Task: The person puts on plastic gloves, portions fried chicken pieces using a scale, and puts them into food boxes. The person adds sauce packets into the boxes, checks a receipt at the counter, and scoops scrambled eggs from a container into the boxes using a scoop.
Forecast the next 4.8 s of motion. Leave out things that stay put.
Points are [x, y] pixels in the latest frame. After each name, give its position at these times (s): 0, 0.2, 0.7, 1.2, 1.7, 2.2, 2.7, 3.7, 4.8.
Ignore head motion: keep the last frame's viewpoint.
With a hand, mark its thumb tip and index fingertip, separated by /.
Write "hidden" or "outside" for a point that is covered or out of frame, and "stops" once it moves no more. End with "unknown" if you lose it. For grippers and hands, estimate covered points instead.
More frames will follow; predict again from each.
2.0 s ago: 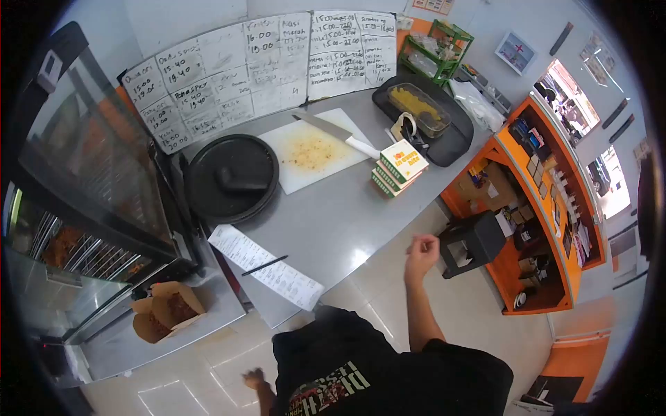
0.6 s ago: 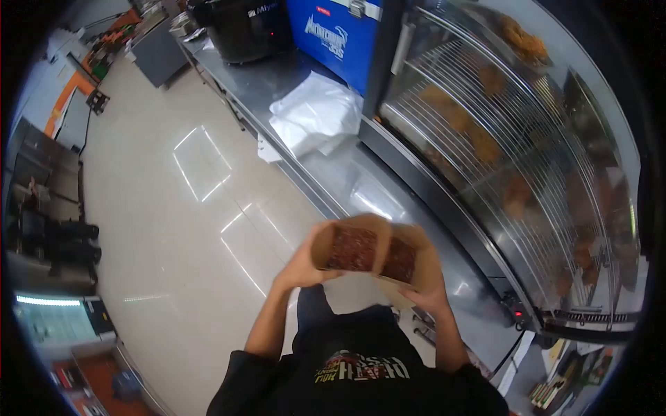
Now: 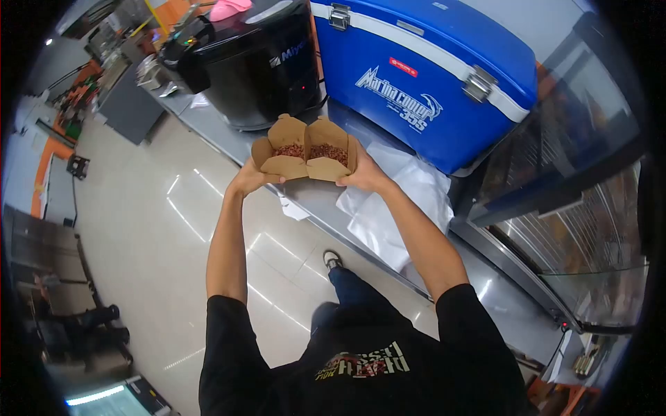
left hand: [283, 182]/[280, 155] [287, 170]/[286, 141] [355, 239]/[356, 225] unknown
right hand: [338, 183]/[343, 136] [343, 175]/[356, 136] [402, 269]/[413, 261] unknown

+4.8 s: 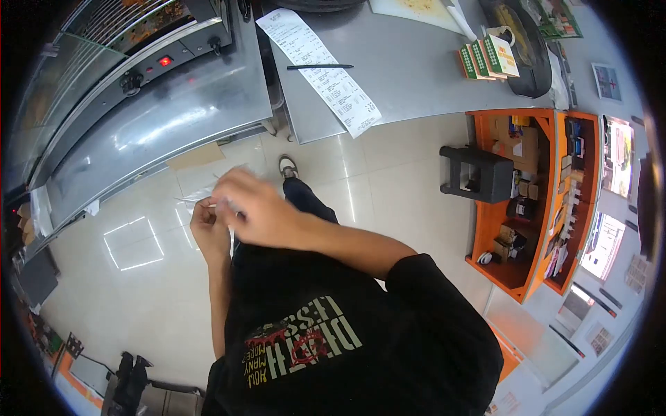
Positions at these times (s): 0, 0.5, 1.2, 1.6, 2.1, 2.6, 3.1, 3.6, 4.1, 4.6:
left hand: [223, 203]/[218, 203] [225, 210]/[221, 204] [247, 199]/[242, 193] [228, 179]/[219, 174] [253, 176]/[247, 171] [247, 172]/[239, 164] [247, 180]/[238, 177] [245, 191]/[245, 188] [262, 205]/[260, 203] [236, 188]/[206, 164]
right hand: [221, 208]/[217, 195] [225, 208]/[214, 195] [229, 127]/[203, 133] [237, 114]/[204, 118] [271, 126]/[245, 128] [245, 144]/[240, 140] unknown

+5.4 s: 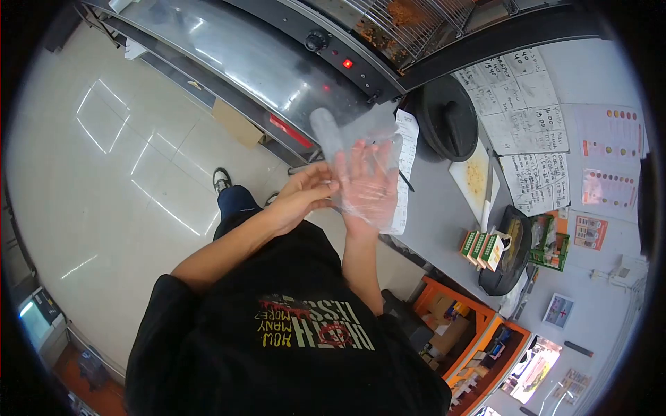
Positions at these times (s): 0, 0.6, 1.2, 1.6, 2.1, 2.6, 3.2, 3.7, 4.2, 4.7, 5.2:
left hand: [332, 176]/[337, 173] [303, 153]/[297, 146] [336, 230]/[341, 226] [336, 236]/[343, 232] [312, 223]/[318, 219] [303, 120]/[312, 108] outside outside outside [154, 24]/[163, 19] unknown

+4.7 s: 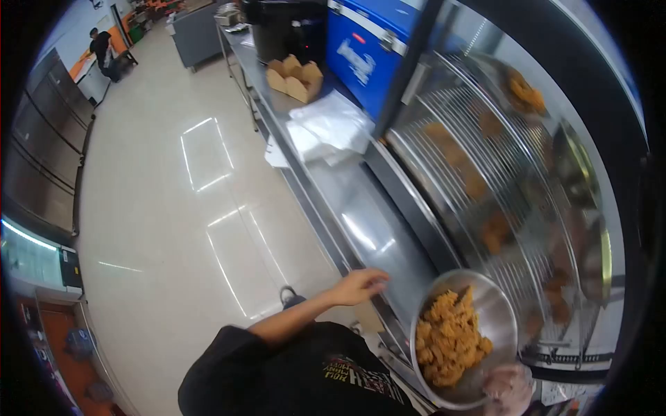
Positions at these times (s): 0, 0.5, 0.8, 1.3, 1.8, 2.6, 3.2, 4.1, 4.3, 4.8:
steel bowl of fried chicken pieces: [464, 338] [238, 129] [195, 77] [185, 30] outside [253, 11] stops
left hand: [382, 288]/[387, 280] [212, 133]/[223, 134] [170, 90]/[185, 92] [172, 35]/[175, 37] [198, 25]/[200, 29] unknown
right hand: [485, 379]/[490, 373] [236, 139]/[229, 131] [201, 84]/[197, 83] [187, 32]/[185, 30] [235, 1]/outside unknown

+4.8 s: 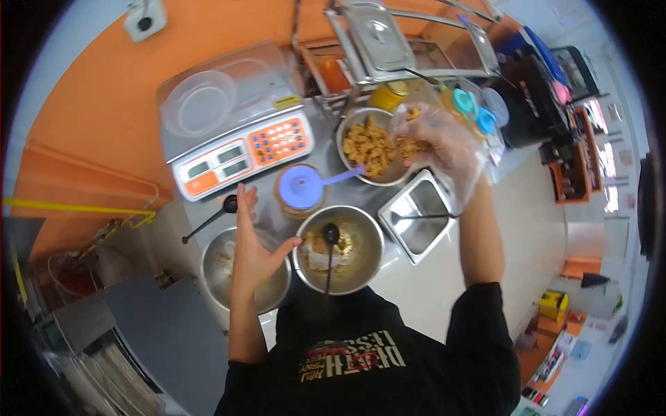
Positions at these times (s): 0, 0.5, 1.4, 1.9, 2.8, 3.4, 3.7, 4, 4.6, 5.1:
handful of fried chicken pieces: [410, 140] [206, 95] [200, 100] stops
left hand: [297, 238]/[239, 186] [189, 312]/[158, 307] [189, 288]/[172, 277] [186, 313]/[170, 306] [158, 214]/[149, 202] [151, 202]/[148, 196] [146, 242]/[144, 235] [149, 236]/[147, 229] [154, 234]/[152, 227] [136, 257]/[134, 251]
right hand: [400, 127]/[391, 120] [186, 104]/[199, 99] [374, 151]/[365, 141] [382, 134]/[379, 125] [372, 154]/[376, 149] [382, 144]/[385, 144] [372, 142]/[363, 139] [352, 133]/[352, 124] [209, 81]/[212, 73] [341, 125]/[334, 118]

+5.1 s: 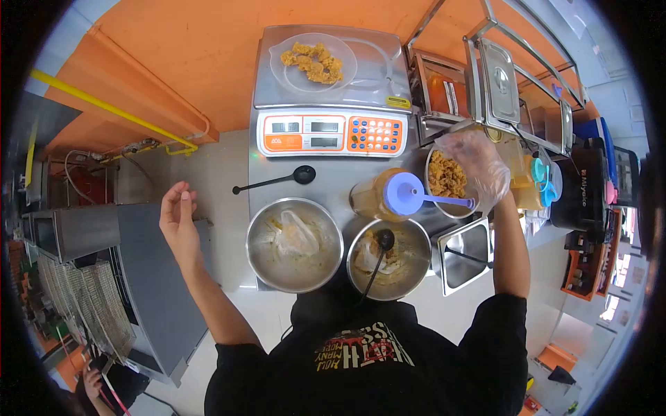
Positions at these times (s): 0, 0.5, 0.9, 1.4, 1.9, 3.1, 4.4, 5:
clear round plastic container: [313, 64] [313, 64] [313, 64] [313, 64] [313, 64] [313, 64] [553, 271] [570, 288]
handful of fried chicken pieces: [311, 61] [311, 61] [311, 61] [311, 61] [311, 61] [311, 61] [548, 267] hidden
left hand: [185, 191]/[184, 183] [229, 122]/[227, 117] [275, 86]/[263, 83] [237, 118]/[229, 111] [210, 140]/[205, 134] [175, 150]/[176, 142] [558, 277]/[563, 258] [572, 280]/[574, 274]
right hand: [449, 151]/[446, 141] [458, 176]/[459, 173] [445, 162]/[450, 161] [446, 165]/[446, 158] [462, 166]/[460, 163] [551, 151]/[545, 136] [566, 306]/[575, 298] [575, 285]/[577, 280]

